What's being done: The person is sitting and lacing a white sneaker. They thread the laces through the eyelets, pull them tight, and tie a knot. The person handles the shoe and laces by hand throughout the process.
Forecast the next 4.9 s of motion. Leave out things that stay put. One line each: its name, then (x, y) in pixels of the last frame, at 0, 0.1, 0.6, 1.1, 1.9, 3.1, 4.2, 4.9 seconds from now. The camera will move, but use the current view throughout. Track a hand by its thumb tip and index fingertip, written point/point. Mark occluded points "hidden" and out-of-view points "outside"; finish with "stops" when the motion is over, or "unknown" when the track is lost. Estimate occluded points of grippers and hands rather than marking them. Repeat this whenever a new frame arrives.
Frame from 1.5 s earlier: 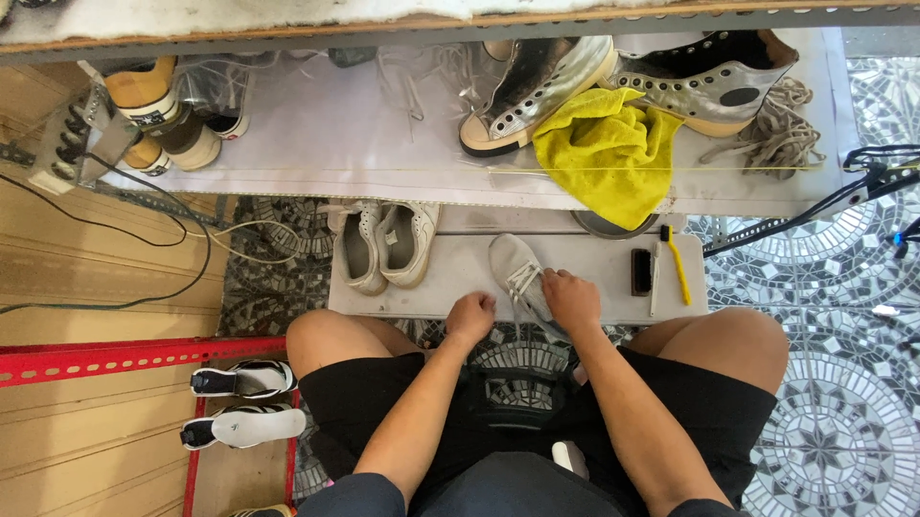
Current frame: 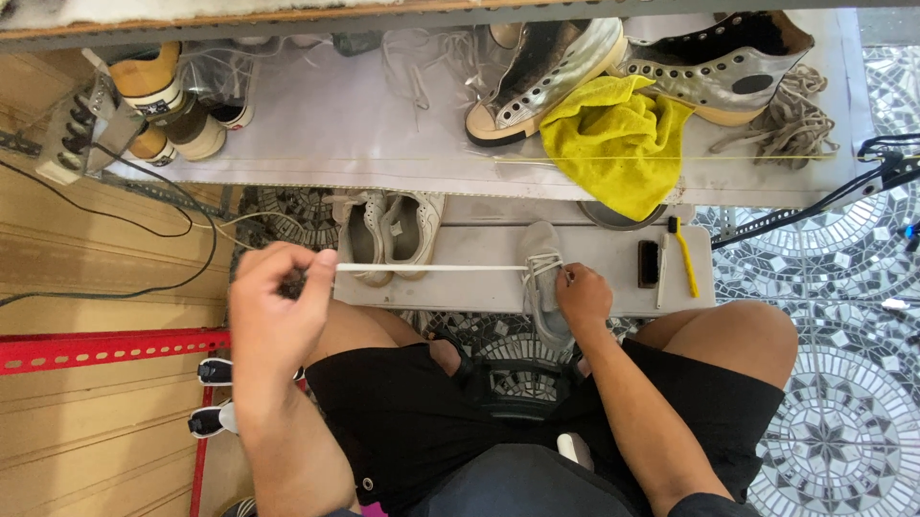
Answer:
white shoelace: (460, 267) (459, 273) (537, 279) (536, 269) (531, 271) (533, 265) (536, 264) (540, 271)
left hand: (332, 254)/(331, 280) (331, 261)/(326, 293) (478, 320)/(515, 298) (535, 256)/(544, 256) (536, 276)/(537, 275) (540, 276)/(537, 280) (540, 277)/(540, 281) (535, 274)/(532, 280)
right hand: (563, 273)/(565, 272) (558, 276)/(560, 276) (551, 281)/(553, 282) (550, 277)/(553, 278) (552, 278)/(555, 276) (543, 277)/(548, 276) (549, 275)/(551, 277) (564, 277)/(559, 281)

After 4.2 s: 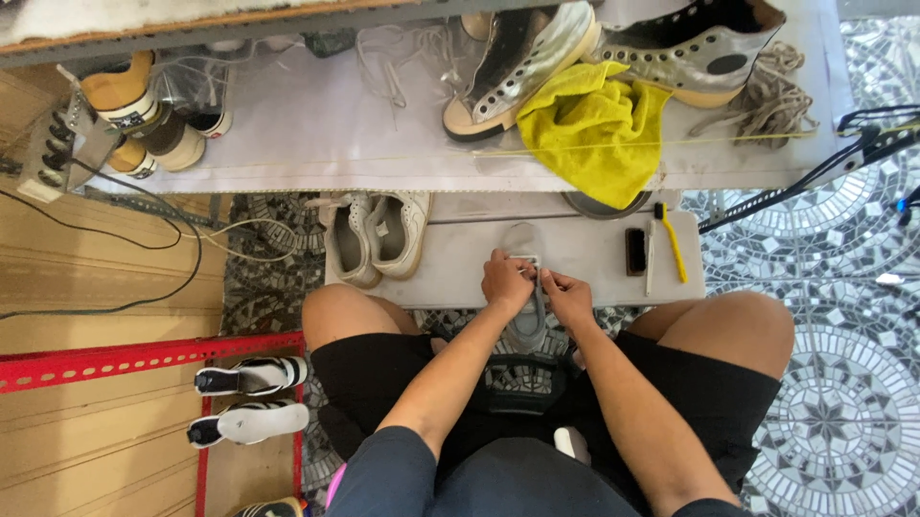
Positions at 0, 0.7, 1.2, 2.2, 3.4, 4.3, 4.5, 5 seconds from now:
white shoelace: (526, 261) (531, 268) (529, 264) (496, 253) (530, 270) (535, 271) (525, 263) (525, 260)
left hand: (531, 274)/(531, 278) (527, 271)/(523, 277) (523, 265)/(519, 270) (447, 198)/(446, 221) (488, 265)/(476, 258) (504, 275)/(494, 287) (507, 275)/(496, 288) (509, 273)/(489, 275)
right hand: (540, 272)/(543, 273) (555, 273)/(551, 277) (541, 268)/(544, 268) (567, 266)/(562, 276) (574, 280)/(574, 289) (596, 337)/(598, 336) (579, 314)/(599, 317) (541, 269)/(550, 274)

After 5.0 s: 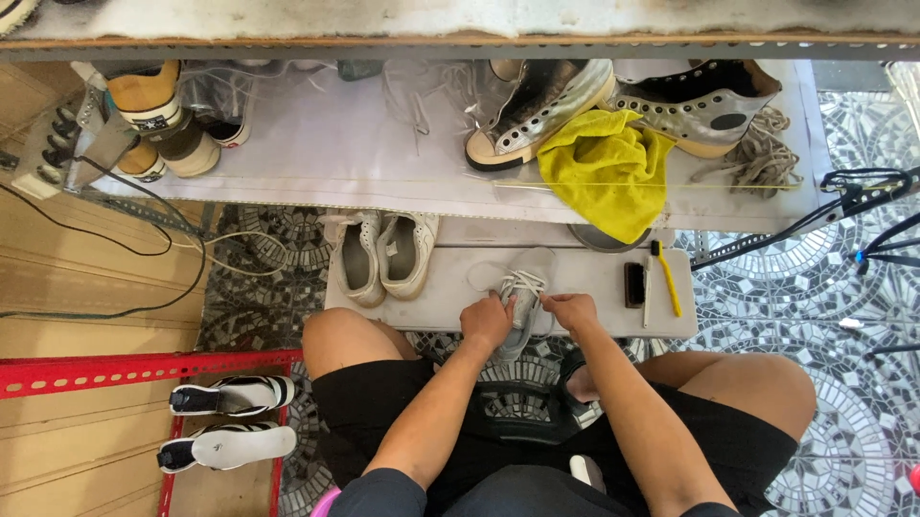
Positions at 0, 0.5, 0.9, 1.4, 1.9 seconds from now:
right hand: (540, 294)/(547, 300) (572, 341)/(572, 339) (570, 312)/(571, 317) (545, 301)/(549, 306) (573, 358)/(576, 365)

